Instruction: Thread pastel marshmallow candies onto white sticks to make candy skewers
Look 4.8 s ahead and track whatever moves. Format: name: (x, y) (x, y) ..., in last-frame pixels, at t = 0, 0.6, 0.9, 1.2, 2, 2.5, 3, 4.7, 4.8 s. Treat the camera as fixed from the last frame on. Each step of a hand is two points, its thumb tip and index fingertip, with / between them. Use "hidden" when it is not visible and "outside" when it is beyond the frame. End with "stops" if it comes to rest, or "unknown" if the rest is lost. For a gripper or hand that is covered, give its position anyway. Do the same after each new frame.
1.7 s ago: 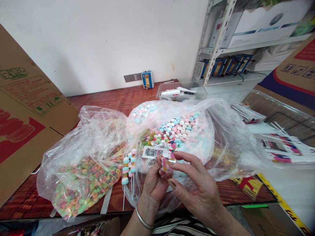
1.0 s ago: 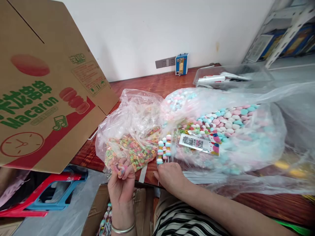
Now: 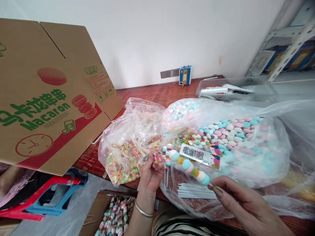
clear printed candy wrapper: (154, 158) (162, 159) (163, 159) (163, 159) (165, 160) (167, 159) (169, 159) hidden (185, 148)
pastel marshmallow skewer: (188, 167) (197, 175) (202, 178) (203, 178) (205, 181) (206, 180) hidden (198, 168) (201, 167)
left hand: (153, 152)/(152, 159) (162, 155)/(161, 155) (163, 155)/(162, 155) (165, 155)/(164, 155) (167, 156)/(166, 156) (171, 156)/(168, 154) (172, 154)/(170, 153) unknown
right hand: (214, 189)/(209, 193) (229, 202)/(223, 205) (242, 206)/(233, 199) (245, 205)/(236, 205) (246, 205)/(238, 207) (247, 210)/(239, 203) unknown

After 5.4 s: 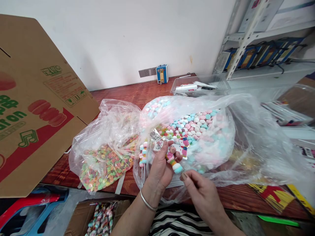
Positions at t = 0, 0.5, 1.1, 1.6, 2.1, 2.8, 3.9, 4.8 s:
clear printed candy wrapper: (161, 144) (159, 144) (165, 143) (161, 147) (163, 148) (169, 148) (168, 152) (164, 152)
pastel marshmallow skewer: (170, 157) (170, 155) (174, 152) (167, 155) (170, 153) (173, 153) (170, 154) (166, 154)
left hand: (166, 141)/(171, 142) (164, 139)/(169, 143) (168, 142)/(175, 142) (164, 134)/(165, 139) (171, 139)/(171, 145) (170, 140)/(175, 144) (165, 138)/(170, 140) (162, 137)/(163, 137)
right hand: (183, 174)/(182, 184) (184, 177)/(182, 183) (184, 167)/(184, 177) (181, 178)/(175, 175) (184, 170)/(183, 169) (184, 163)/(182, 172) (184, 174)/(178, 174) (185, 173)/(182, 177)

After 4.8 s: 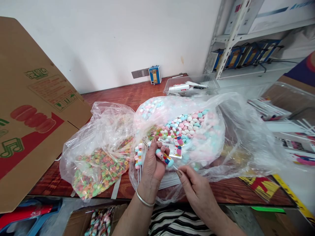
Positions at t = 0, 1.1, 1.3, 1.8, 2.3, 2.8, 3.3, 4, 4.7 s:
clear printed candy wrapper: (159, 152) (168, 141) (172, 139) (172, 138) (171, 138) (167, 140) (168, 143) (172, 147) (174, 145)
pastel marshmallow skewer: (161, 154) (169, 143) (173, 141) (173, 140) (173, 140) (168, 142) (168, 144) (173, 149) (175, 148)
left hand: (156, 138)/(157, 137) (177, 146)/(181, 145) (184, 153)/(187, 150) (186, 156)/(191, 154) (182, 156)/(180, 157) (179, 157)/(179, 155) (182, 159)/(181, 157) (183, 164)/(186, 162) (184, 167)/(187, 162)
right hand: (180, 172)/(177, 176) (180, 160)/(176, 160) (184, 157)/(180, 161) (185, 163)/(181, 169) (184, 165)/(180, 170) (183, 168)/(180, 175) (185, 163)/(182, 159) (183, 164)/(180, 165) (187, 166)/(182, 166)

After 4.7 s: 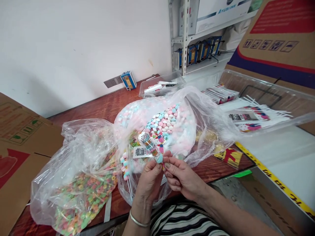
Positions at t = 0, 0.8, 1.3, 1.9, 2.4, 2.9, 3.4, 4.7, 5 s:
clear printed candy wrapper: (151, 146) (145, 145) (183, 154) (177, 146) (174, 144) (176, 143) (166, 139) (161, 154) (144, 188)
pastel marshmallow skewer: (153, 148) (146, 146) (182, 155) (176, 147) (173, 145) (175, 144) (166, 141) (162, 156) (144, 190)
gold twist tie: hidden hidden hidden (168, 154) (167, 159) (169, 158) (165, 157) (170, 173) hidden
left hand: (162, 164)/(166, 159) (158, 159)/(156, 156) (166, 161)/(172, 162) (167, 162)/(169, 154) (165, 159)/(165, 157) (168, 161)/(169, 157) (166, 158)/(169, 159) (158, 173)/(169, 146) (194, 215)/(182, 157)
right hand: (165, 163)/(163, 164) (217, 170)/(216, 172) (196, 169)/(195, 174) (171, 163)/(172, 168) (169, 161)/(169, 166) (172, 158)/(172, 163) (169, 161)/(166, 158) (170, 170)/(173, 176) unknown

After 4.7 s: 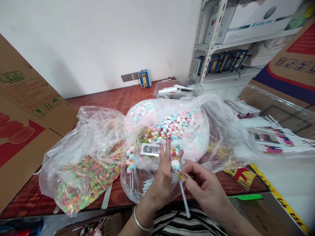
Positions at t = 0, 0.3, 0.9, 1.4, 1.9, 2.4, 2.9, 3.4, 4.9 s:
clear printed candy wrapper: (175, 155) (154, 185) outside hidden hidden hidden hidden hidden hidden
pastel marshmallow skewer: (175, 157) (154, 187) outside hidden hidden hidden hidden hidden hidden
left hand: (171, 173)/(182, 149) (204, 224)/(196, 163) (93, 225)/(101, 201) (126, 216)/(125, 226) (177, 182)/(182, 179) (161, 149)/(160, 147) (163, 151)/(161, 153) (156, 150)/(158, 158) (158, 153)/(158, 157)

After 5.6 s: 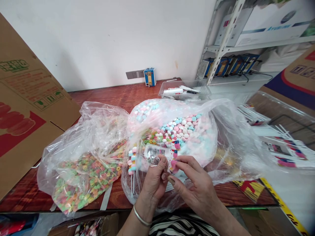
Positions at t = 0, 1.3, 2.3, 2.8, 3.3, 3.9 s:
clear printed candy wrapper: (160, 156) (161, 156) (137, 162) (85, 185) (108, 172) (128, 165)
pastel marshmallow skewer: (134, 159) (134, 159) (135, 158) (135, 158) (137, 172) (158, 171)
left hand: (165, 157)/(163, 160) (163, 157)/(163, 158) (134, 159)/(133, 160) (80, 183)/(79, 188) (103, 168)/(104, 174) (129, 162)/(128, 165)
right hand: (173, 176)/(171, 166) (172, 175)/(171, 166) (172, 177)/(169, 165) (134, 179)/(137, 181) (156, 183)/(151, 182) (184, 186)/(174, 181)

